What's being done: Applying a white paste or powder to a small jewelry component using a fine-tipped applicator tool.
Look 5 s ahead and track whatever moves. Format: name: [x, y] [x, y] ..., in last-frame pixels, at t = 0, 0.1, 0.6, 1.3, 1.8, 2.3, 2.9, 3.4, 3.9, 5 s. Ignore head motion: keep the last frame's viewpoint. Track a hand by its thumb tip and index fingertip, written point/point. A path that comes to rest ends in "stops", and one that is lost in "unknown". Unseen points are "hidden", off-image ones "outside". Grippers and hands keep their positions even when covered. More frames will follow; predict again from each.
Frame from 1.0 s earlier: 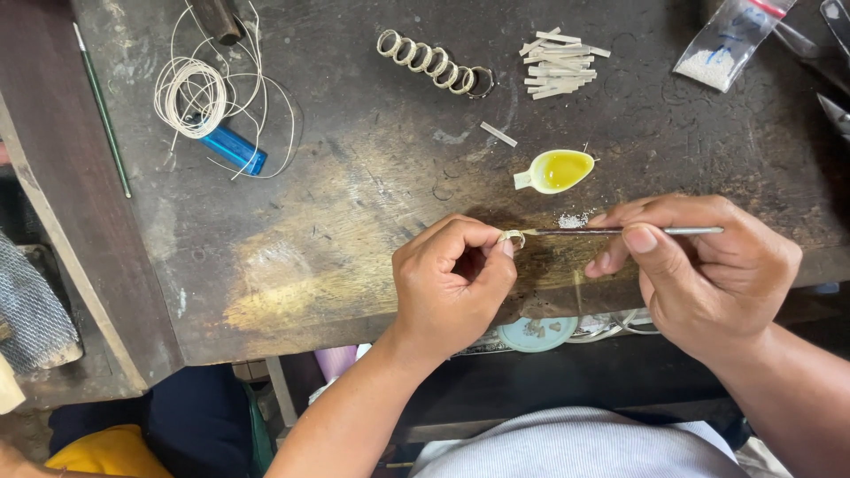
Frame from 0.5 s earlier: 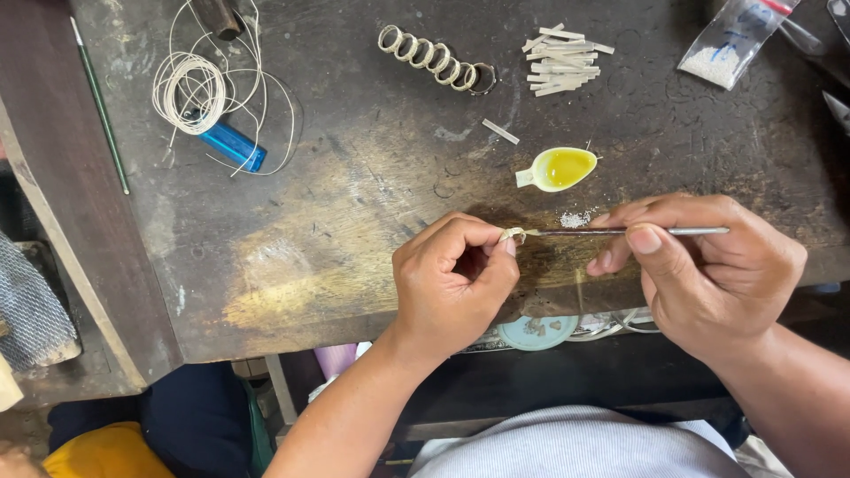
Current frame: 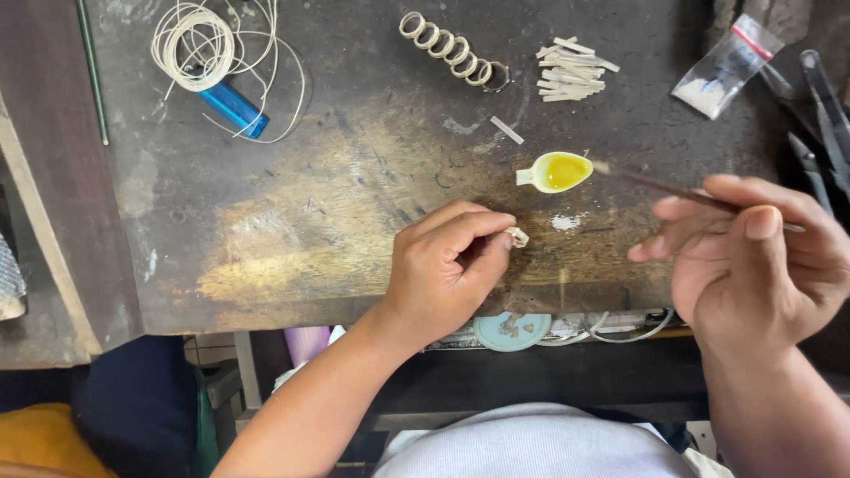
small silver ring: [517, 238] [510, 240] [513, 242] [530, 236] [515, 236] [518, 256] stops
fine brush with brown and silver handle: [696, 197] [695, 201] outside outside [663, 233] [637, 243] [624, 248] stops
dark metal tweezers: [829, 113] [829, 113] [829, 113] [820, 180] [672, 246] [653, 257] [639, 260] stops
left hand: [505, 233]/[511, 223] [504, 233]/[509, 226] [507, 236]/[511, 233] [525, 228]/[527, 231] [505, 236]/[501, 248] [504, 256]/[495, 263] stops
right hand: [749, 217]/[717, 187] [733, 222]/[688, 185] outside [830, 202]/outside [609, 256]/[621, 234] [591, 268]/[599, 240] [577, 272]/[586, 242] [577, 275]/[584, 254] stops

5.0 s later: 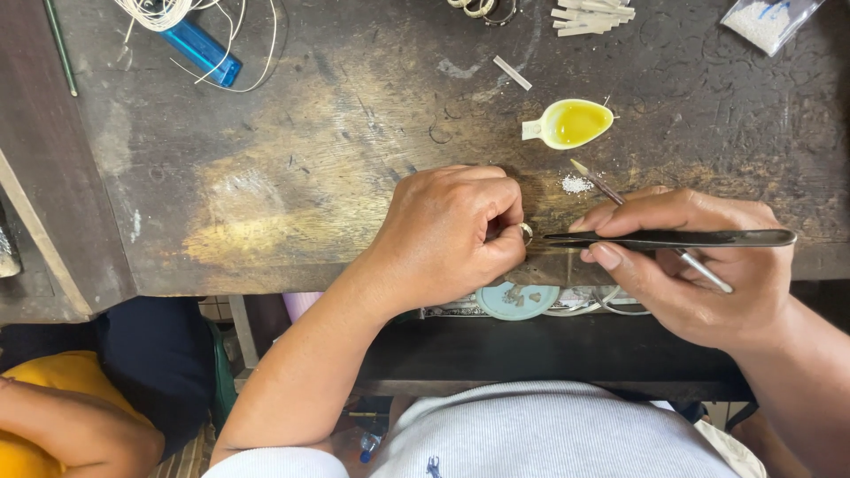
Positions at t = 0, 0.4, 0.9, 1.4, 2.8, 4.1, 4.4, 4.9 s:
fine brush with brown and silver handle: [651, 226] [654, 224] [656, 222] [657, 223] [697, 210] [669, 225] stops
dark metal tweezers: [669, 239] [673, 237] [674, 233] [675, 233] [709, 221] [681, 242] stops
left hand: [505, 229]/[498, 236] [503, 229]/[496, 236] [505, 228]/[498, 236] [507, 230]/[499, 235] [521, 217]/[529, 215] [510, 215]/[501, 227] stops
right hand: [596, 252]/[605, 225] [600, 248]/[610, 221] [602, 247]/[608, 216] [599, 248]/[606, 219] [632, 244]/[646, 202] [599, 244]/[620, 220] [603, 246]/[627, 219] [598, 246]/[620, 223]

